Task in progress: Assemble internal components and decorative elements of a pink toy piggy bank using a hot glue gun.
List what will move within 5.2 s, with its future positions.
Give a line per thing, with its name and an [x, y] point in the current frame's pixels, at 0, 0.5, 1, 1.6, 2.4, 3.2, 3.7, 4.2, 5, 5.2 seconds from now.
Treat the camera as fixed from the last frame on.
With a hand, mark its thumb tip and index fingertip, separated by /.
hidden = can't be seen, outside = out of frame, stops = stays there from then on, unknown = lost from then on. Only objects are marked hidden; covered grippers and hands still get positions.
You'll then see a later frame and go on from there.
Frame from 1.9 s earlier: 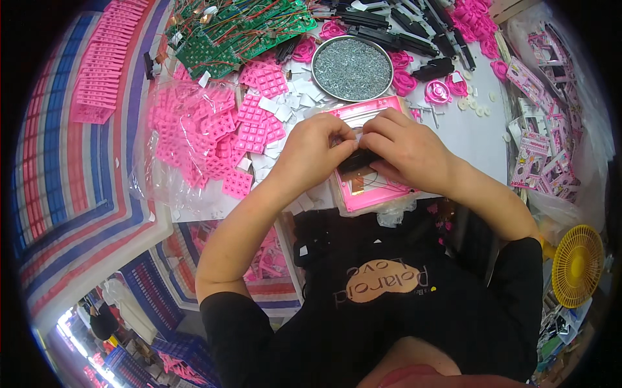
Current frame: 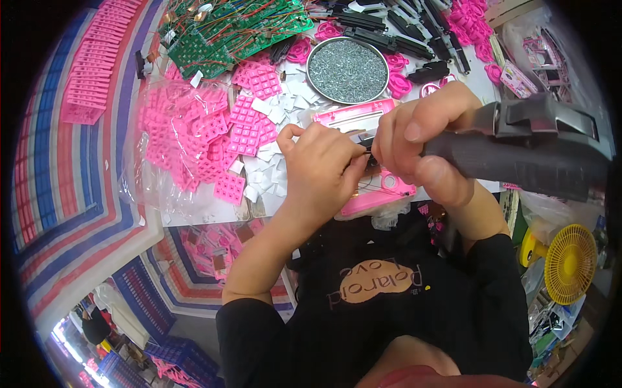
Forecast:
pink toy panel with brown circuit board: [365, 160] [365, 160] [365, 160] [365, 160] [365, 160] [365, 160] [365, 160] [365, 160] [367, 158] [260, 251]
black and grey slot mechanism: [369, 149] [354, 158] [351, 158] [360, 152] [351, 119] [359, 115] [359, 115] [359, 115] [351, 119] [233, 234]
dark grey electric screwdriver: [510, 157] [484, 145] [479, 162] [517, 26] hidden [452, 48] [518, 95] [523, 138] outside outside
left hand: [362, 163]/[359, 150] [358, 173]/[344, 146] [360, 173]/[345, 147] [361, 174]/[345, 145] [357, 167]/[342, 128] [356, 68]/[341, 66] [373, 152]/[377, 146] [374, 148]/[375, 138] [342, 140]/[343, 116] [237, 247]/[226, 220]
right hand: [422, 174]/[420, 118] [375, 154]/[379, 115] [360, 170]/[365, 143] [381, 170]/[356, 120] [376, 127]/[372, 109] [448, 62]/[406, 21] [468, 111]/[438, 45] [447, 147]/[430, 98] [405, 42]/[374, 14] [476, 50]/[478, 43]

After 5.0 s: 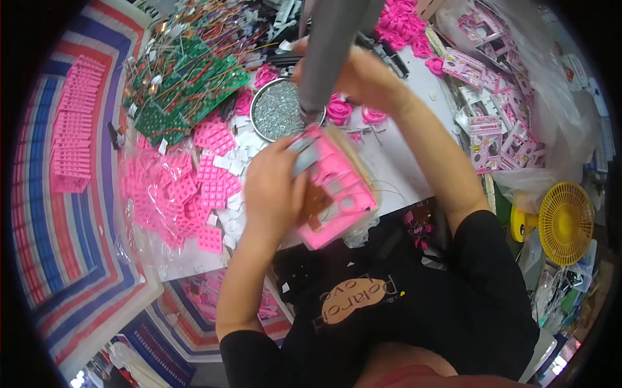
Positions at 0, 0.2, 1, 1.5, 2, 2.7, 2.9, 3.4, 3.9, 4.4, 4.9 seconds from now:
pink toy panel with brown circuit board: [328, 186] [247, 286] hidden hidden hidden hidden hidden hidden hidden hidden hidden
black and grey slot mechanism: [304, 155] [219, 274] hidden hidden hidden hidden hidden hidden hidden hidden hidden
round pink knob: hidden hidden [369, 142] [345, 181] [345, 185] [342, 187] [348, 182] [348, 182] hidden hidden hidden
pink toy panel with open keypad grid: hidden hidden hidden hidden hidden [74, 173] [65, 196] [274, 213] [342, 213] [310, 185] [321, 185]
printed cartoon faceplate card: hidden hidden hidden hidden hidden hidden hidden hidden [333, 223] [296, 192] [312, 205]
left hand: [300, 176]/[296, 154] [224, 285]/[210, 262] [368, 181]/[350, 139] [346, 215]/[342, 187] [142, 157]/[129, 149] [88, 173]/[82, 174] [46, 210]/[42, 211] [231, 231]/[229, 200] [298, 196]/[308, 187] [293, 205]/[226, 174] [318, 220]/[259, 169]
right hand: [334, 72]/[305, 51] [422, 52]/[423, 44] [376, 135]/[371, 117] [347, 173]/[352, 167] [351, 167]/[353, 164] [349, 184]/[353, 176] [364, 164]/[363, 150] [496, 67]/[495, 59] [364, 154]/[361, 120] [337, 193]/[323, 170] [342, 185]/[327, 175]

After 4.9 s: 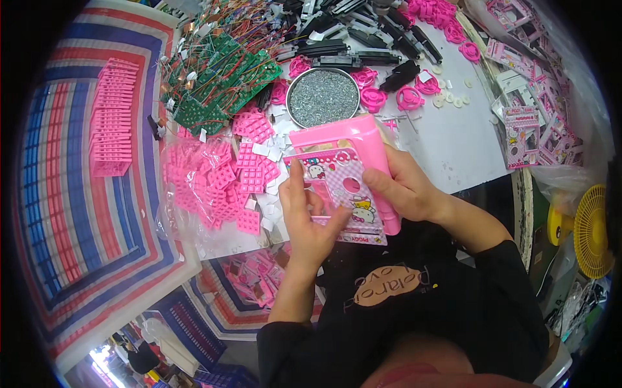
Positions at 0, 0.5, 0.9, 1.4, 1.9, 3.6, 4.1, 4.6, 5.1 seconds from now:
pink toy panel with open keypad grid: [346, 175] [341, 181] [338, 176] [308, 161] [320, 151] [354, 171] stops
printed cartoon faceplate card: [338, 194] [328, 197] [332, 194] [308, 175] [318, 165] hidden hidden hidden hidden
small white plastic latch ring: hidden hidden hidden hidden hidden hidden [364, 157] [367, 163] [371, 169]
left hand: [346, 208]/[288, 161] [344, 212]/[279, 170] [336, 200]/[273, 165] [251, 176]/[264, 171] [247, 171]/[275, 173] [366, 221]/[365, 187] [369, 170]/[367, 175] [364, 201]/[359, 184] [332, 126]/[325, 119]
right hand: [363, 175]/[351, 164] [351, 209]/[339, 157] [350, 199]/[333, 161] [367, 209]/[347, 184] [368, 202]/[352, 176] [439, 103]/[445, 99] [373, 158]/[370, 148] [375, 168]/[373, 158] [376, 166]/[374, 155]

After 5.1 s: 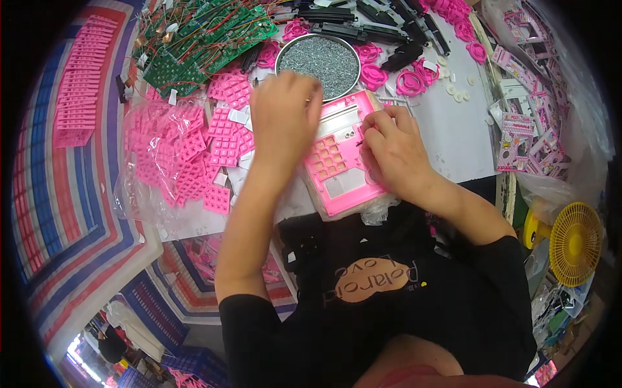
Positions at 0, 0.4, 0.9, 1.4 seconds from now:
dark grey electric screwdriver: outside outside [485, 53] [526, 140]
left hand: [324, 97]/[317, 89] [329, 65]/[314, 70] [357, 155]/[350, 151] [371, 186]/[362, 182]
right hand: [367, 148]/[367, 136] outside [425, 87]/[400, 26] [457, 171]/[445, 106]

